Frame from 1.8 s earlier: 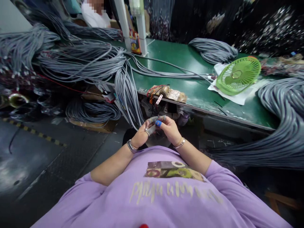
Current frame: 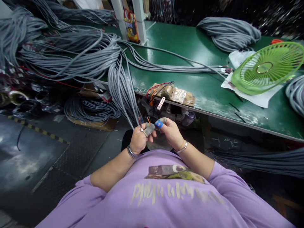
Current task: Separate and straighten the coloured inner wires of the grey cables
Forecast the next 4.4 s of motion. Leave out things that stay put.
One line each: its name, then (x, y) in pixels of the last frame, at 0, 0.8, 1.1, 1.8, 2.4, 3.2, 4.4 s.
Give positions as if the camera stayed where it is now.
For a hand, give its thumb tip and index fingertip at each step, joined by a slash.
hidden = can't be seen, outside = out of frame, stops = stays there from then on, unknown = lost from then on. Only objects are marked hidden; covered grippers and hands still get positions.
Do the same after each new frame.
grey cable with coloured inner wires: (149, 127) (148, 128) (147, 127) (147, 127) (145, 122) (150, 114) (153, 114)
left hand: (155, 126)/(154, 133) (153, 126)/(152, 133) (151, 125)/(150, 132) (152, 125)/(151, 131) (148, 119)/(147, 125) (155, 116)/(156, 120) (158, 115)/(156, 119)
right hand: (156, 123)/(158, 125) (153, 123)/(154, 124) (153, 125)/(155, 124) (152, 123)/(156, 125) (164, 117)/(161, 120) (167, 99)/(161, 107) (168, 95)/(158, 102)

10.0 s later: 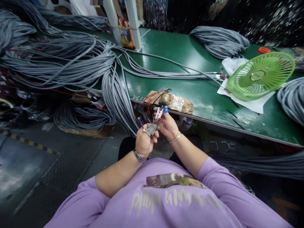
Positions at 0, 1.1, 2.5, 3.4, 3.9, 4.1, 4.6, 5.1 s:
grey cable with coloured inner wires: (150, 127) (150, 130) (152, 132) (148, 128) (150, 125) (150, 126) (155, 134) (153, 132)
left hand: (155, 125)/(155, 129) (155, 128)/(155, 132) (156, 131)/(155, 134) (154, 126)/(153, 132) (156, 123)/(155, 128) (157, 124)/(156, 129) (164, 137)/(158, 141) (160, 131)/(158, 138)
right hand: (164, 103)/(158, 111) (166, 105)/(158, 112) (160, 126)/(158, 126) (167, 108)/(158, 116) (163, 105)/(158, 112) (165, 104)/(158, 112) (158, 130)/(160, 131) (160, 129)/(161, 129)

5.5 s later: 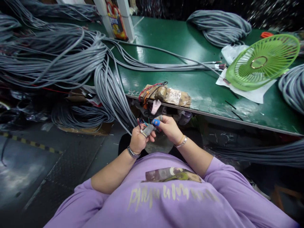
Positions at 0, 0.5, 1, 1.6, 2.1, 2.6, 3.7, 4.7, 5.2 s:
grey cable with coloured inner wires: (148, 127) (142, 125) (146, 120) (148, 120) (146, 124) (146, 120) (147, 121) (147, 126) (147, 126)
left hand: (153, 126)/(152, 131) (146, 122)/(148, 126) (153, 119)/(154, 125) (153, 119)/(154, 124) (151, 121)/(153, 127) (149, 115)/(152, 122) (152, 119)/(151, 124) (153, 123)/(151, 129) (152, 124)/(151, 130)
right hand: (153, 122)/(155, 124) (156, 117)/(158, 123) (159, 101)/(156, 110) (160, 98)/(153, 107) (162, 98)/(153, 106) (160, 98)/(154, 107) (159, 99)/(155, 107) (157, 123)/(157, 123) (151, 121)/(154, 122)

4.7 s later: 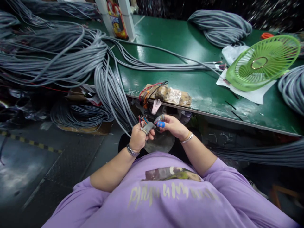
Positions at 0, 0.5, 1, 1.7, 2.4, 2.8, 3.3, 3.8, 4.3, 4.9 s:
grey cable with coloured inner wires: (147, 125) (147, 125) (145, 125) (144, 122) (147, 120) (144, 123) (146, 120) (145, 123) (145, 119) (145, 119)
left hand: (153, 123)/(151, 129) (152, 124)/(151, 129) (150, 124)/(149, 130) (149, 120)/(150, 125) (153, 120)/(153, 125) (149, 121)/(151, 126) (152, 118)/(153, 122) (150, 120)/(151, 124) (148, 119)/(149, 121) (150, 120)/(150, 120)
right hand: (157, 123)/(157, 122) (151, 121)/(154, 122) (152, 119)/(153, 121) (162, 102)/(156, 110) (161, 97)/(154, 106) (160, 100)/(154, 107) (161, 98)/(152, 107) (165, 98)/(152, 106) (158, 100)/(153, 106) (160, 99)/(152, 105)

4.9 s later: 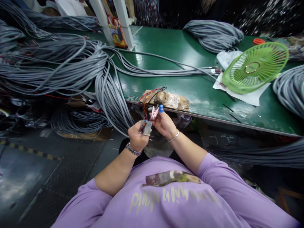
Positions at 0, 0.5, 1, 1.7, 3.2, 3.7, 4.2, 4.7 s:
grey cable with coloured inner wires: (145, 125) (144, 130) (141, 138) (142, 152) (83, 174) (159, 146) (151, 141) (151, 135)
left hand: (150, 125)/(150, 125) (148, 128)/(148, 128) (144, 135)/(147, 133) (147, 150)/(149, 153) (71, 175)/(96, 164) (166, 145)/(165, 146) (157, 139)/(155, 143) (156, 136)/(153, 139)
right hand: (159, 104)/(152, 111) (168, 106)/(158, 113) (178, 121)/(177, 125) (156, 155)/(156, 153) (156, 141)/(153, 135) (174, 139)/(169, 137) (155, 136)/(156, 134) (151, 133)/(155, 130)

